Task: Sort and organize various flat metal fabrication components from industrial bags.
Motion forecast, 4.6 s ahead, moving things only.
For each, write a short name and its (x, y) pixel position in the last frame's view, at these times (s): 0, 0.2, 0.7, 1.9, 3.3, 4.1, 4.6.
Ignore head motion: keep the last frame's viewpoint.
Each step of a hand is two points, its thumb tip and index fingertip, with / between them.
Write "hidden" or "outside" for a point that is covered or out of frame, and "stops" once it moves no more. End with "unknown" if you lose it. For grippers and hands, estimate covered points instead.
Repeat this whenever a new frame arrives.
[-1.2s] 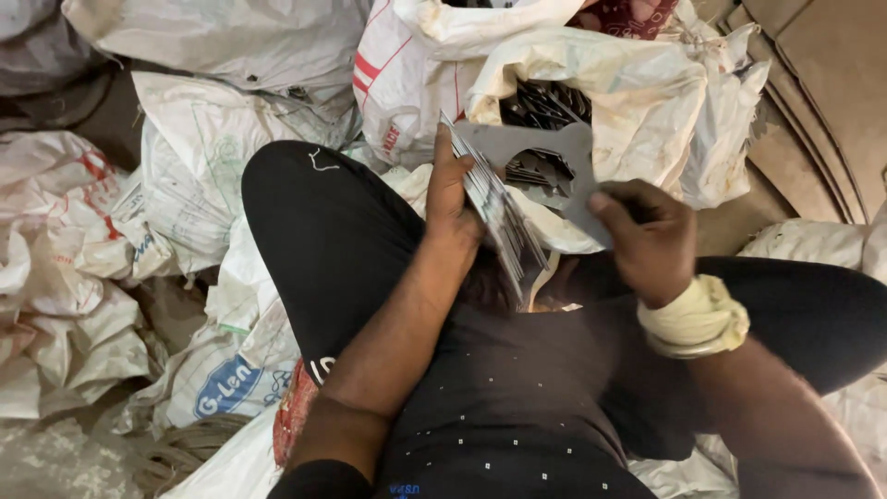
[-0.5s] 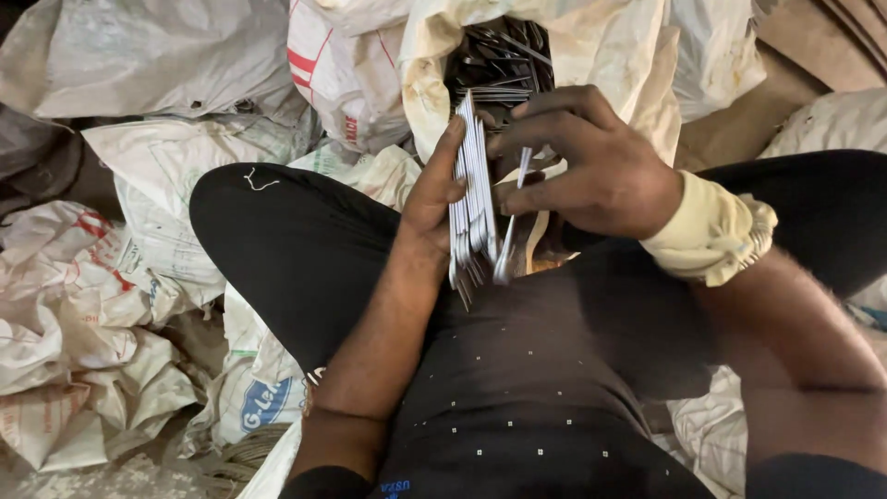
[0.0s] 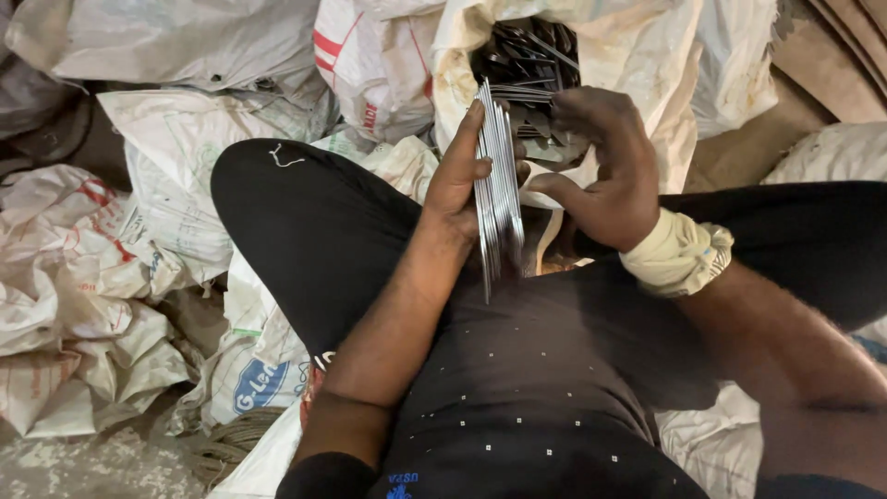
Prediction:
stack of flat metal plates: (498, 187) (494, 187) (484, 181) (496, 180) (508, 129) (472, 135) outside
left hand: (483, 121)/(503, 110) (475, 121)/(495, 102) (462, 135)/(449, 84) (473, 111)/(463, 87) (548, 162)/(531, 91) (504, 131)/(488, 93) (331, 15)/outside
right hand: (534, 182)/(551, 110) (555, 190)/(514, 162) (483, 285)/(478, 196) (503, 252)/(505, 214) (526, 198)/(538, 146) (506, 224)/(523, 146) (655, 91)/(686, 47)

